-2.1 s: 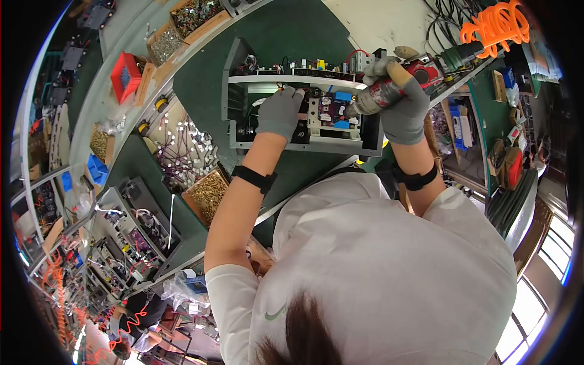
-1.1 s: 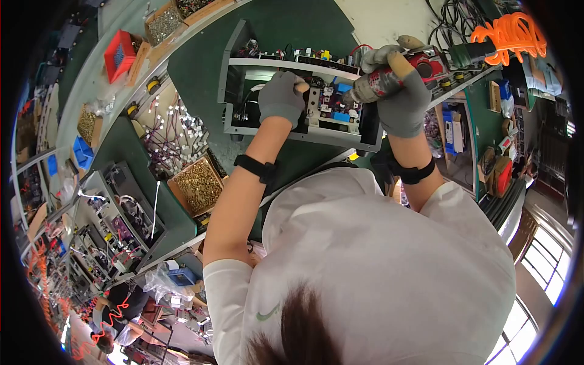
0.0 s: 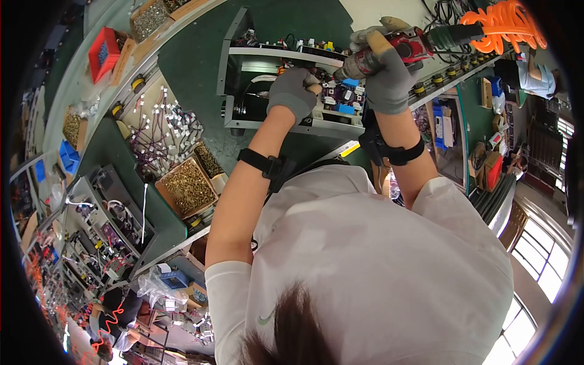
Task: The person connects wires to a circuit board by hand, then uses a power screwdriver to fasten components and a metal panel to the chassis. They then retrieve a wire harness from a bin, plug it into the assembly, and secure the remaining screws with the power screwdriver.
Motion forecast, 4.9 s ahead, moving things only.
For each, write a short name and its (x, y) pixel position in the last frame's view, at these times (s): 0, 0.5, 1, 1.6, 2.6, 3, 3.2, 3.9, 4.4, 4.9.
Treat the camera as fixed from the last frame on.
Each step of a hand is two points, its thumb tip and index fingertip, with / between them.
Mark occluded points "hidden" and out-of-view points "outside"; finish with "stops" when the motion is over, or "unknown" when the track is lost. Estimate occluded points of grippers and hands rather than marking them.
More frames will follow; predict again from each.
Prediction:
red pneumatic screwdriver: (391, 55) (391, 61) (384, 62) (381, 61) (374, 54) (410, 117) (419, 150) (393, 215) (406, 226) (422, 224)
left hand: (317, 90)/(311, 85) (314, 88)/(309, 81) (305, 85)/(307, 69) (306, 82)/(309, 69) (297, 80)/(296, 68) (181, 177)/(178, 174) (199, 191)/(182, 191) (186, 196)/(184, 192) (184, 194)/(182, 190) (189, 181)/(192, 170)
right hand: (376, 41)/(384, 22) (370, 49)/(382, 30) (356, 49)/(375, 30) (358, 49)/(372, 31) (349, 46)/(358, 23) (410, 104)/(413, 74) (416, 139)/(424, 108) (390, 206)/(408, 184) (400, 221)/(422, 199) (421, 217)/(438, 195)

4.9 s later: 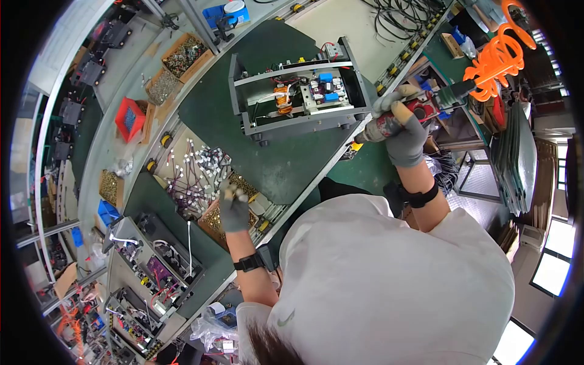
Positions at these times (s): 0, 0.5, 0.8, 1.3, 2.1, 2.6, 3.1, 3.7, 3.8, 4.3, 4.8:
red pneumatic screwdriver: (405, 116) (410, 100) (412, 98) (414, 93) (418, 86) (405, 78) (367, 69) (333, 69) (326, 70) (322, 74) (373, 63)
left hand: (226, 189)/(228, 181) (303, 133)/(318, 138) (308, 126)/(324, 134) (312, 121)/(331, 130) (299, 105)/(292, 104) (295, 105)/(294, 103) (296, 105)/(298, 106) (296, 107)/(298, 108) (298, 107)/(297, 107) (300, 109)/(295, 109) (282, 116)/(287, 113)
right hand: (398, 109)/(400, 88) (422, 90)/(416, 69) (423, 94)/(419, 70) (424, 88)/(419, 65) (415, 80)/(414, 67) (397, 73)/(397, 60) (355, 64)/(356, 54) (316, 74)/(319, 61) (310, 76)/(313, 63) (302, 83)/(306, 73) (355, 65)/(358, 47)

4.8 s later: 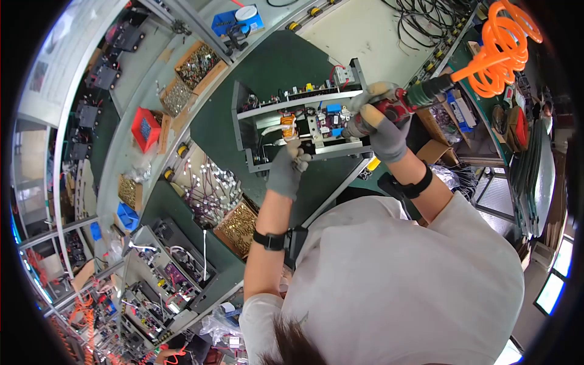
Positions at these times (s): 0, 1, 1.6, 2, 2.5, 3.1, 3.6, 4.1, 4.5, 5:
red pneumatic screwdriver: (386, 110) (425, 89) (416, 90) (416, 88) (403, 84) (395, 79) (420, 80) (409, 84) (382, 86) (377, 82)
left hand: (292, 147)/(298, 141) (334, 142)/(339, 144) (329, 132)/(338, 139) (328, 134)/(336, 139) (315, 140)/(324, 137) (288, 141)/(329, 132) (292, 153)/(278, 162) (309, 139)/(303, 143) (321, 131)/(316, 133) (322, 131)/(314, 133)
right hand: (366, 112)/(371, 89) (423, 86)/(417, 72) (415, 86)/(408, 72) (416, 84)/(409, 70) (407, 74)/(400, 60) (404, 56)/(396, 47) (425, 59)/(421, 52) (408, 71)/(404, 59) (391, 70)/(382, 58) (378, 68)/(369, 60)

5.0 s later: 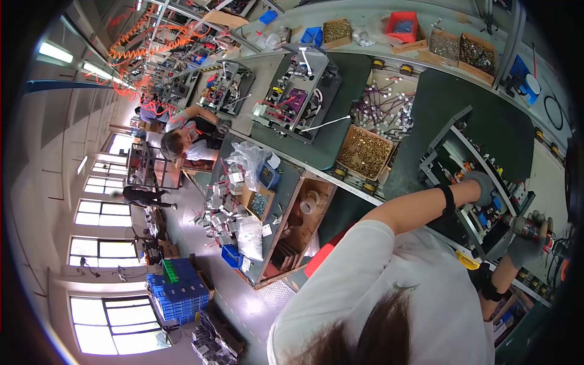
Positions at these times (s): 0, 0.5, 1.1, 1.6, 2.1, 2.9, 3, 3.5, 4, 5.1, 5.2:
red pneumatic screwdriver: (533, 232) (534, 231) (525, 220) (520, 217) (520, 214) (519, 213) (517, 211) (515, 207) (510, 201) (525, 214) (526, 215)
left hand: (486, 199)/(480, 192) (487, 200)/(481, 197) (485, 196)/(480, 196) (487, 186)/(480, 184) (486, 187)/(483, 182) (495, 194)/(485, 184) (495, 193)/(487, 184) (492, 190)/(488, 179) (487, 185)/(483, 179) (473, 190)/(477, 196) (474, 189)/(477, 197)
right hand: (542, 228)/(545, 218) (542, 227)/(547, 217) (525, 210)/(533, 205) (510, 203)/(522, 197) (508, 200)/(521, 193) (505, 202)/(516, 193) (503, 199)/(514, 191) (499, 195)/(509, 189) (499, 191)/(511, 183) (528, 213)/(528, 195) (531, 212)/(532, 195)

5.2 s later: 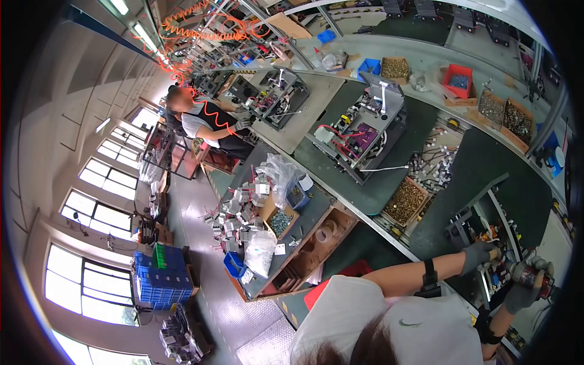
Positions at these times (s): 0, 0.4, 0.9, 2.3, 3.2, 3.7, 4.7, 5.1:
red pneumatic screwdriver: (535, 278) (536, 280) (537, 281) hidden hidden (530, 309) (522, 298) (539, 299)
left hand: (497, 251)/(497, 258) (499, 249)/(492, 263) (501, 249)/(495, 262) (508, 257)/(503, 258) (514, 282)/(508, 280) (513, 271)/(525, 260) (513, 275)/(526, 255) (519, 224)/(521, 204)

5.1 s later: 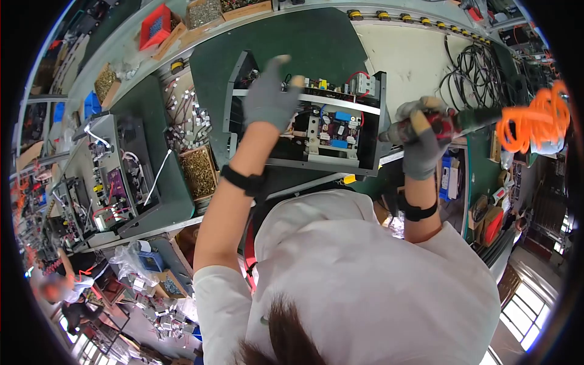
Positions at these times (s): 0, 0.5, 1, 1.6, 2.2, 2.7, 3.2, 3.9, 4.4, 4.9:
red pneumatic screwdriver: (427, 126) (397, 103) (399, 88) (402, 124) (421, 129) (397, 162) (310, 162) (259, 178) (250, 190) (249, 184)
gray metal chassis with circuit boards: (308, 119) (307, 121) (305, 113) (300, 92) (341, 88) (472, 84) stops
gray metal chassis with white ribbon cable: (119, 172) (119, 172) (119, 172) (119, 172) (119, 172) (119, 172) (119, 172) (119, 172) (120, 169) (164, 136)
dark green work pallet: (283, 99) (283, 99) (283, 99) (283, 99) (309, 89) (441, 86) stops
dark green work pallet: (143, 157) (143, 157) (143, 157) (143, 157) (143, 157) (143, 157) (143, 157) (145, 165) (143, 165) (180, 143)
left hand: (301, 82)/(283, 62) (233, 116)/(226, 108) (229, 108)/(223, 106) (231, 134)/(221, 119) (270, 135)/(253, 112) (316, 150)/(313, 138) (221, 232)/(221, 225) (120, 228)/(123, 221) (116, 223)/(118, 216) (150, 213)/(154, 207)
right hand: (417, 112)/(424, 101) (380, 101)/(386, 102) (379, 91)/(386, 75) (379, 122)/(395, 109) (409, 126)/(416, 122) (384, 152)/(395, 137) (291, 167)/(291, 142) (242, 181)/(245, 154) (233, 192)/(238, 165) (231, 189)/(236, 164)

